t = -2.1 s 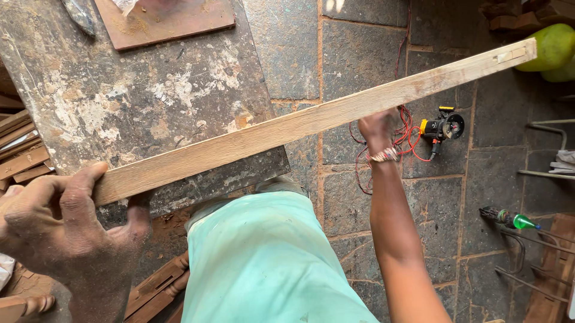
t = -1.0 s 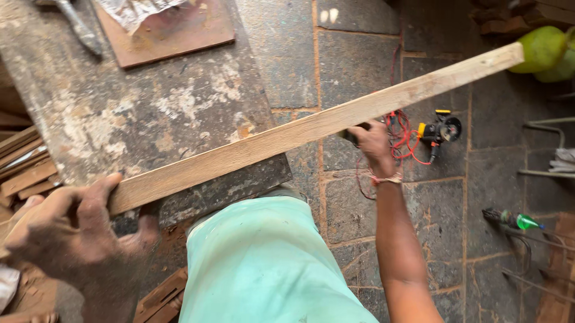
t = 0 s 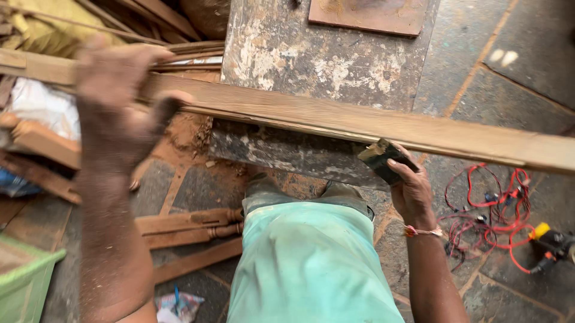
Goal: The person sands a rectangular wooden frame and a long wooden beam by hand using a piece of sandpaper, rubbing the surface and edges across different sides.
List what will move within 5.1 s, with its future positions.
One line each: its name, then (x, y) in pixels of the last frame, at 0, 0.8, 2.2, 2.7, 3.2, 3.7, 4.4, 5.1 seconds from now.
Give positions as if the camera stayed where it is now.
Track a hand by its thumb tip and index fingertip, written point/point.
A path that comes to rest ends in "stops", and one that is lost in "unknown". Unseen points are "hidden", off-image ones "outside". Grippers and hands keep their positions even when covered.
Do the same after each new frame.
rectangular wooden frame: (301, 115) (142, 91) (93, 78) (110, 80) (110, 83) (110, 81) (103, 77) (116, 78)
small dark sandpaper piece: (385, 161) hidden (247, 133) (272, 139) (283, 143) hidden hidden hidden
left hand: (179, 104)/(160, 63) outside outside outside/(1, 98) outside outside outside outside
right hand: (390, 162)/(387, 143) (276, 141)/(272, 128) (246, 128)/(248, 128) (274, 133)/(275, 136) (291, 136)/(290, 138) (262, 136)/(260, 143) (234, 134)/(228, 120) (241, 123)/(240, 129)

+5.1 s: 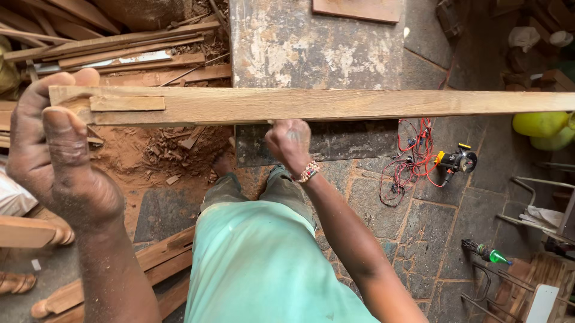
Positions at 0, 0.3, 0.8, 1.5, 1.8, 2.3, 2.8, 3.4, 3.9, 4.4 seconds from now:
rectangular wooden frame: (319, 105) (311, 110) (313, 108) (314, 108) (317, 107) (297, 129) (313, 147) (344, 150) (367, 153) (356, 133)
small dark sandpaper piece: hidden (310, 130) (306, 133) hidden hidden hidden hidden hidden hidden (339, 136)
left hand: (66, 122)/(77, 105) (78, 119)/(91, 105) (76, 118)/(91, 106) (77, 123)/(96, 114) (70, 126)/(88, 111) (62, 150)/(72, 116) (62, 170)/(95, 165) (92, 197)/(108, 171) (93, 195)/(89, 151) (62, 148)/(48, 105)
right hand: (283, 128)/(282, 134) (308, 128)/(300, 124) (310, 135)/(301, 125) (327, 126)/(328, 136) (295, 133)/(295, 137) (331, 133)/(304, 124) (333, 132)/(303, 130) (314, 91)/(309, 90) (326, 95)/(328, 95) (341, 141)/(339, 127)

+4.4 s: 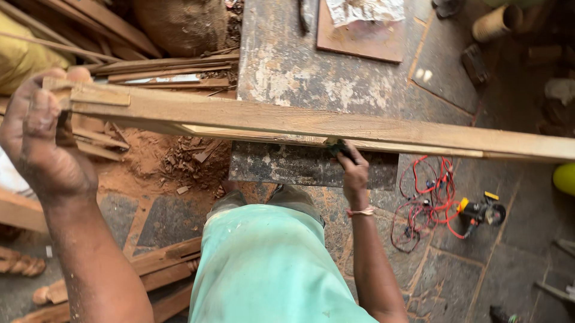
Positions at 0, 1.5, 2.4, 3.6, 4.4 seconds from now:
rectangular wooden frame: (319, 127) (237, 108) (255, 109) (296, 130) (296, 130)
small dark sandpaper piece: (340, 149) (304, 145) hidden (255, 164) (148, 124)
left hand: (51, 102)/(55, 76) (18, 86)/(32, 74) (7, 85)/(19, 67) (257, 181)/(251, 188) (156, 160)/(155, 156)
right hand: (342, 154)/(340, 140) (310, 145)/(301, 131) (295, 137)/(288, 132) (273, 169)/(273, 153) (285, 161)/(282, 141)

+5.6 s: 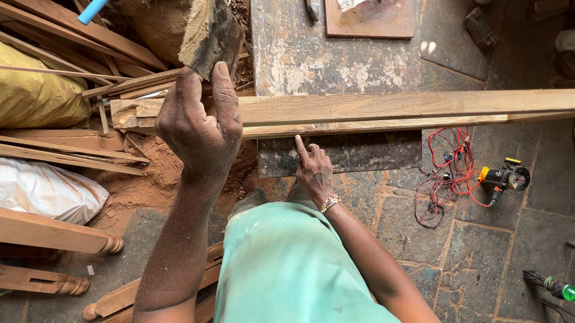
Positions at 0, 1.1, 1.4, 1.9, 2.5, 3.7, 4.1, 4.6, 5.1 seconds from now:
small dark sandpaper piece: (212, 40) (204, 40) (214, 33) (226, 51) (223, 35) (222, 24) stops
left hand: (219, 67)/(211, 84) (212, 69)/(205, 78) (216, 66)/(207, 77) (222, 69)/(217, 78) (220, 66)/(209, 69) (224, 52)/(214, 71) (223, 56)/(213, 70) (220, 55)/(212, 72) (222, 57)/(213, 65)
right hand: (306, 157)/(301, 135) (301, 149)/(301, 129) (295, 157)/(293, 136) (252, 89)/(243, 31) (309, 158)/(304, 135) (299, 143)/(302, 118) (296, 143)/(303, 120) (290, 150)/(295, 126) (297, 152)/(297, 129)

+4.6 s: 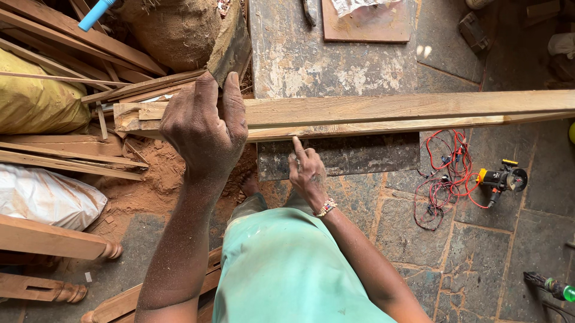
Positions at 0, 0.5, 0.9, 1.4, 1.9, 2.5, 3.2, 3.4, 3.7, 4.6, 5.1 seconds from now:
small dark sandpaper piece: (230, 47) (230, 46) (241, 48) (273, 43) (290, 48) (272, 47) (277, 46) (286, 52) (296, 59) (290, 60) (293, 67)
left hand: (229, 74)/(221, 89) (230, 76)/(221, 83) (240, 77)/(226, 79) (267, 71)/(255, 73) (285, 68)/(275, 75) (268, 68)/(260, 59) (269, 72)/(258, 59) (278, 75)/(265, 73) (280, 81)/(274, 80) (280, 80)/(268, 82) (284, 81)/(270, 85)
right hand: (291, 159)/(296, 136) (298, 160)/(298, 138) (278, 169)/(279, 145) (285, 173)/(278, 143) (259, 168)/(260, 131) (238, 172)/(248, 136) (256, 174)/(252, 151) (309, 173)/(312, 156) (330, 98)/(345, 51) (258, 159)/(256, 136) (258, 157)/(248, 134)

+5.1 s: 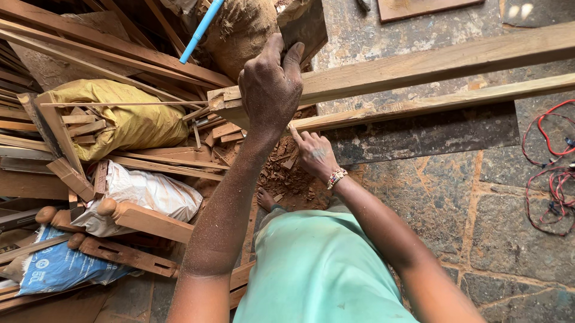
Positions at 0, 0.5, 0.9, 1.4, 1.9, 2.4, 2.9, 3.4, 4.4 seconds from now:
left hand: (298, 45)/(290, 53) (297, 45)/(288, 54) (296, 47)/(286, 56) (295, 45)/(284, 50) (296, 45)/(285, 50) (294, 45)/(285, 47) (294, 45)/(282, 45) (295, 45)/(284, 49) (325, 76)/(317, 71)
right hand: (306, 145)/(294, 125) (304, 145)/(291, 127) (308, 136)/(292, 122) (307, 140)/(287, 132) (306, 132)/(294, 129) (305, 138)/(287, 129) (306, 128)/(292, 128) (311, 146)/(295, 128) (329, 160)/(341, 140)

